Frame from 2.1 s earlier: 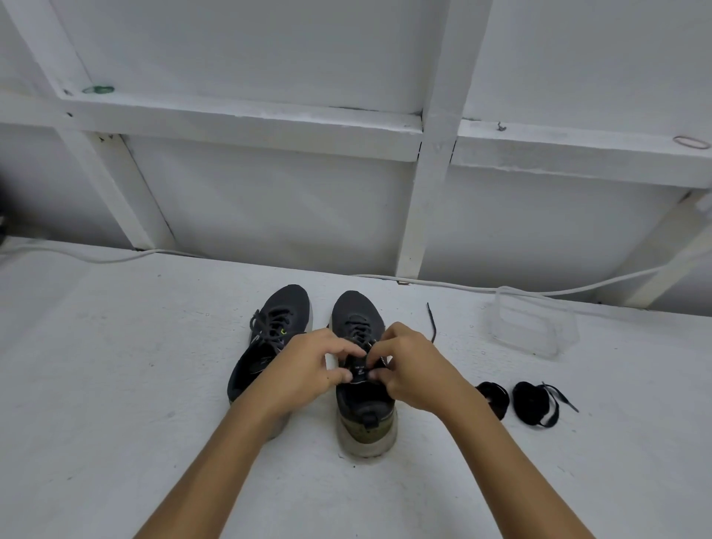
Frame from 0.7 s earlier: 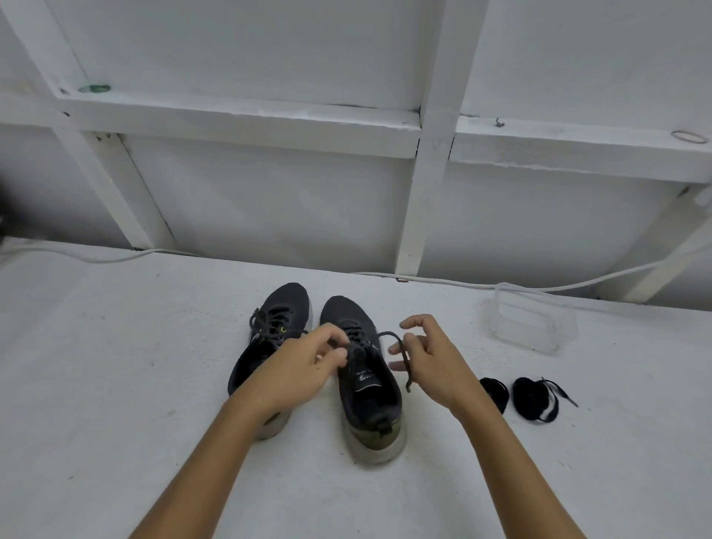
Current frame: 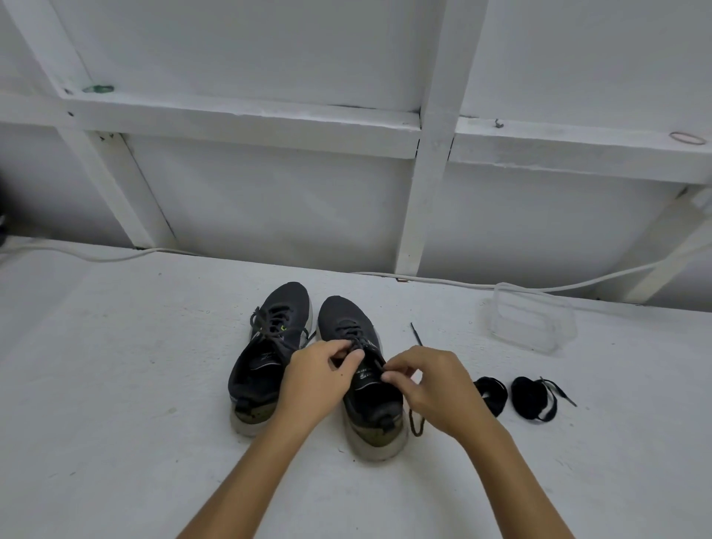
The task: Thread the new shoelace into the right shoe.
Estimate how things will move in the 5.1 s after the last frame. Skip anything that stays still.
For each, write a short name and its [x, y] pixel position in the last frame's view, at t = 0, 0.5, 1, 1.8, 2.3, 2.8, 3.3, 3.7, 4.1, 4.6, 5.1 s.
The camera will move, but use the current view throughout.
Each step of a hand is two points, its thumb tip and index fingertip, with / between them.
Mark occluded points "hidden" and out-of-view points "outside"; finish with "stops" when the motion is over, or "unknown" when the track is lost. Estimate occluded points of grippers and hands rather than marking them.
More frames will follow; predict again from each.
dark gray sneaker: [365, 378] [368, 378] [368, 378] [367, 378] [350, 372] stops
gray shoelace: [365, 350] [364, 336] [361, 328] [368, 332] [366, 338] stops
left hand: [359, 349]/[353, 339] [364, 325]/[361, 327] [374, 304]/[380, 314] [366, 350]/[363, 349] [355, 343]/[355, 336] [355, 340]/[350, 338] [362, 348]/[371, 327] [351, 343]/[366, 342] [357, 337]/[337, 348] [342, 343]/[335, 350] [352, 334]/[347, 337]
right hand: [381, 375]/[381, 373] [366, 330]/[369, 335] [359, 339]/[357, 331] [371, 331]/[372, 327] [391, 330]/[387, 331] stops

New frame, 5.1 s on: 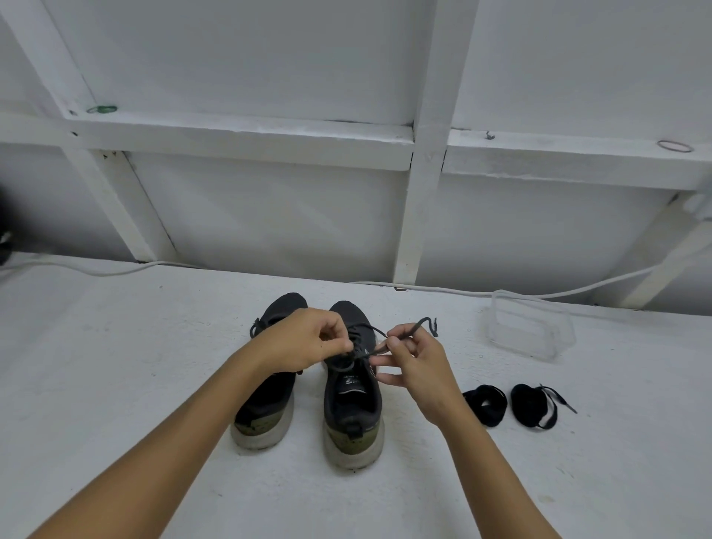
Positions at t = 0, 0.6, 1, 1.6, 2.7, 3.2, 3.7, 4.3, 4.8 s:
left hand: [351, 344]/[345, 347] [325, 306]/[338, 303] [255, 294]/[259, 292] [343, 356]/[353, 353] [296, 347]/[311, 354] [350, 336]/[342, 324] [354, 345]/[362, 334] [358, 349]/[349, 338] [358, 348]/[355, 346]
right hand: [392, 340]/[388, 340] [393, 343]/[391, 342] [398, 342]/[392, 346] [369, 365]/[367, 367] [399, 351]/[381, 333] [367, 336]/[374, 319] [368, 342]/[363, 334] [367, 344]/[358, 340] [368, 349]/[361, 342]

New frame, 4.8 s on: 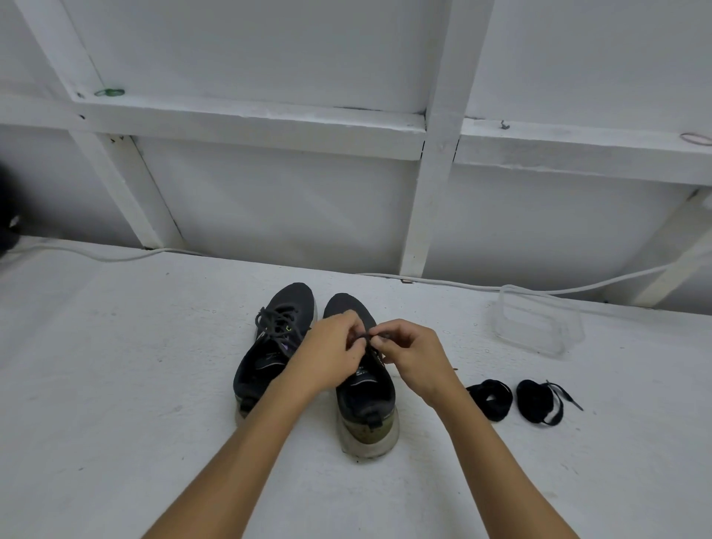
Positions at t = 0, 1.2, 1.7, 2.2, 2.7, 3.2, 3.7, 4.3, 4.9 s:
left hand: [364, 339]/[361, 337] [363, 340]/[361, 336] [340, 321]/[344, 320] [325, 325]/[335, 328] [325, 323]/[336, 325] [313, 323]/[320, 327] [310, 322]/[314, 327] [322, 315]/[319, 326] [346, 340]/[345, 326]
right hand: [373, 341]/[367, 334] [375, 342]/[369, 336] [374, 352]/[372, 348] [393, 360]/[387, 359] [395, 359]/[387, 361] [406, 354]/[398, 374] [412, 360]/[406, 381] [406, 343]/[420, 352] [377, 346]/[372, 367]

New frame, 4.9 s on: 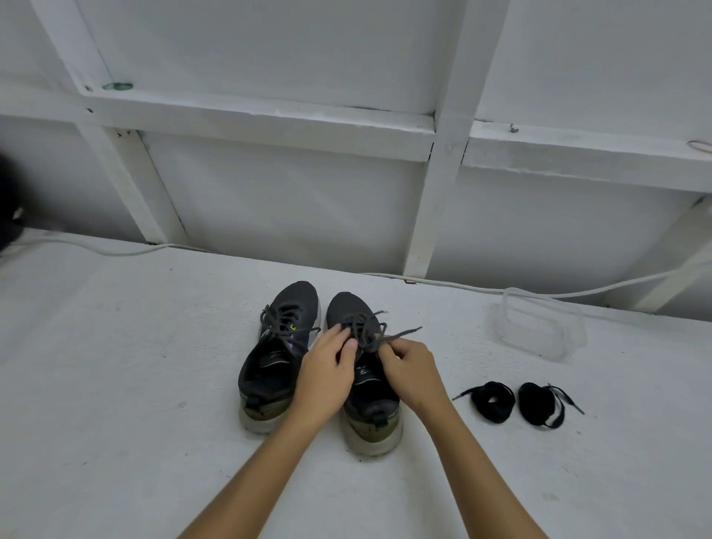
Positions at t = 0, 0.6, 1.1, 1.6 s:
dark gray sneaker: [365, 372] [358, 371] [356, 363] [381, 323]
dark gray sneaker: [277, 355] [265, 359] [261, 358] [311, 315]
gray shoelace: [369, 335] [369, 345] [368, 341] [391, 305]
left hand: [351, 340]/[350, 326] [303, 392]/[257, 338] [306, 398]/[271, 353] [351, 356]/[318, 314]
right hand: [381, 346]/[376, 367] [348, 432]/[377, 368] [335, 414]/[370, 372] [357, 357]/[392, 331]

